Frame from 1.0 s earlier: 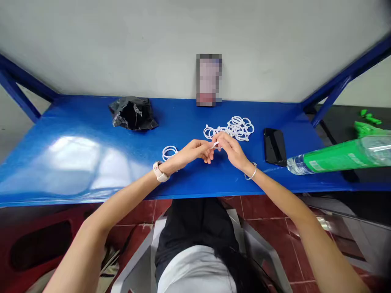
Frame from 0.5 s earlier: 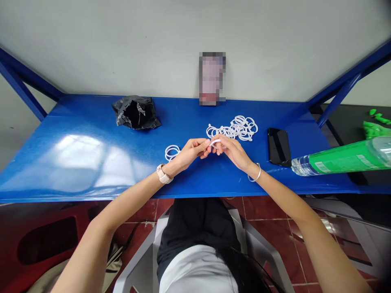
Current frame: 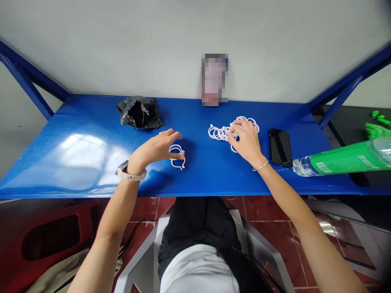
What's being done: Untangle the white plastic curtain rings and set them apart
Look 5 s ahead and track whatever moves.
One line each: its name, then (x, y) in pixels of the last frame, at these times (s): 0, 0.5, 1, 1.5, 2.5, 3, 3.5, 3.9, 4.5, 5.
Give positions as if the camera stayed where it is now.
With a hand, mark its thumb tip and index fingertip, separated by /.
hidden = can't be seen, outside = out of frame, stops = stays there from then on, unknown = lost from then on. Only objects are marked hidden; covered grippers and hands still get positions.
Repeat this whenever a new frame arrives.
white plastic curtain ring: (176, 151) (194, 141) (203, 143) (206, 147) (207, 147) (209, 148) (240, 131) (239, 131) hidden hidden
white plastic curtain ring: (177, 154) (193, 145) (201, 145) (203, 149) (203, 149) (203, 149) (202, 146) (206, 141) (209, 141) (210, 139)
left hand: (184, 154)/(181, 141) (195, 146)/(191, 146) (206, 144)/(200, 146) (210, 140)/(200, 150) (214, 157)/(211, 143) (215, 158)/(212, 144) (202, 150)/(201, 147) (205, 146)/(203, 148) (210, 147)/(211, 140) (213, 148)/(214, 129)
right hand: (229, 132)/(228, 135) (228, 131)/(226, 133) (215, 144)/(212, 141) (213, 148)/(207, 145) (217, 146)/(212, 144) (217, 145)/(215, 149) (234, 126)/(231, 126) (233, 127)/(230, 126) (218, 142)/(215, 139) (218, 141)/(217, 139)

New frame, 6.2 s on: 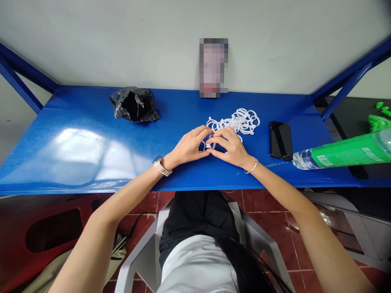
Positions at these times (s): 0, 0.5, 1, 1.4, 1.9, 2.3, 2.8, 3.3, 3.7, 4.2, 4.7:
white plastic curtain ring: (211, 142) (210, 141) (209, 141) (241, 124) (236, 127) hidden hidden hidden hidden hidden hidden
white plastic curtain ring: (199, 146) (199, 146) (199, 146) (199, 146) (202, 140) (206, 139) stops
left hand: (214, 149)/(215, 136) (214, 148)/(210, 138) (215, 149)/(208, 140) (196, 141)/(200, 140) (197, 137)/(198, 138) (203, 135)/(198, 137) (211, 132)/(204, 146) (217, 151)/(215, 129) (215, 150)/(214, 133) (215, 148)/(212, 133) (214, 146)/(211, 132)
right hand: (208, 148)/(205, 144) (214, 141)/(212, 138) (216, 139)/(214, 142) (234, 118)/(232, 118) (229, 123)/(227, 120) (212, 143)/(208, 140) (216, 137)/(215, 134) (216, 138)/(216, 137) stops

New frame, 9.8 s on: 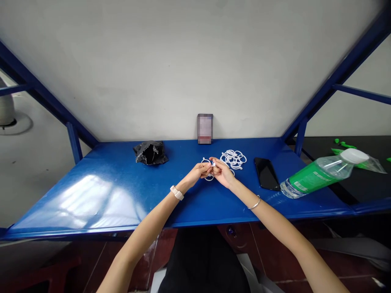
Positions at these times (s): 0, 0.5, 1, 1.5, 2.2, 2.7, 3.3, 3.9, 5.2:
white plastic curtain ring: (210, 166) (210, 165) (188, 158) (188, 161) stops
white plastic curtain ring: hidden hidden (206, 163) (204, 163) (207, 165) (207, 166) (209, 170) (194, 161) (189, 160)
left hand: (213, 162)/(206, 172) (210, 161)/(205, 171) (191, 158)/(191, 162) (202, 162)/(200, 162) (212, 165)/(207, 164) (210, 161)/(201, 169) (214, 165)/(200, 174) (197, 159)/(196, 164) (209, 179)/(204, 178)
right hand: (212, 159)/(210, 159) (215, 156)/(214, 159) (213, 163)/(208, 162) (207, 167)/(204, 168) (210, 163)/(206, 165) (208, 165)/(209, 168) (210, 165)/(221, 174) (215, 161)/(213, 161) (216, 167)/(213, 169)

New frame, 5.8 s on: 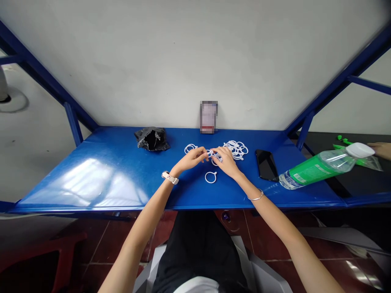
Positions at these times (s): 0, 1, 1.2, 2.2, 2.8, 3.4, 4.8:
white plastic curtain ring: (208, 154) (211, 160) (211, 159) (193, 148) stops
left hand: (210, 154)/(207, 158) (218, 156)/(209, 167) (218, 157)/(206, 166) (197, 149)/(195, 154) (202, 151)/(201, 151) (211, 153)/(208, 158) (205, 149)/(202, 157)
right hand: (212, 156)/(209, 152) (211, 156)/(218, 165) (211, 156)/(219, 165) (211, 159)/(206, 155) (211, 159)/(208, 160) (210, 158)/(209, 155) (216, 151)/(214, 151)

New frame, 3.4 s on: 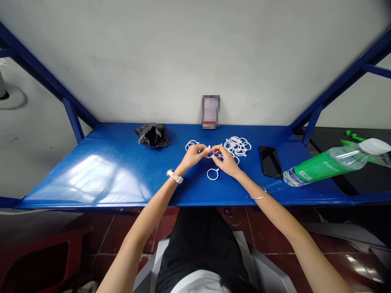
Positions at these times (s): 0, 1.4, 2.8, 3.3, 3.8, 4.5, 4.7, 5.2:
white plastic curtain ring: (208, 151) (205, 147) (193, 149) stops
white plastic curtain ring: (213, 173) (213, 173) (213, 158) (216, 158) (217, 158) (207, 148) (199, 145) (195, 146)
left hand: (214, 149)/(210, 154) (207, 146)/(204, 153) (217, 152)/(213, 162) (220, 154)/(214, 163) (220, 155)/(212, 164) (211, 146)/(207, 156) (201, 145)/(200, 153) (198, 145)/(198, 146)
right hand: (213, 155)/(211, 152) (219, 148)/(216, 147) (212, 157)/(216, 160) (219, 150)/(223, 160) (219, 150)/(225, 160) (221, 146)/(217, 148) (223, 146)/(219, 147) (218, 152)/(217, 155)

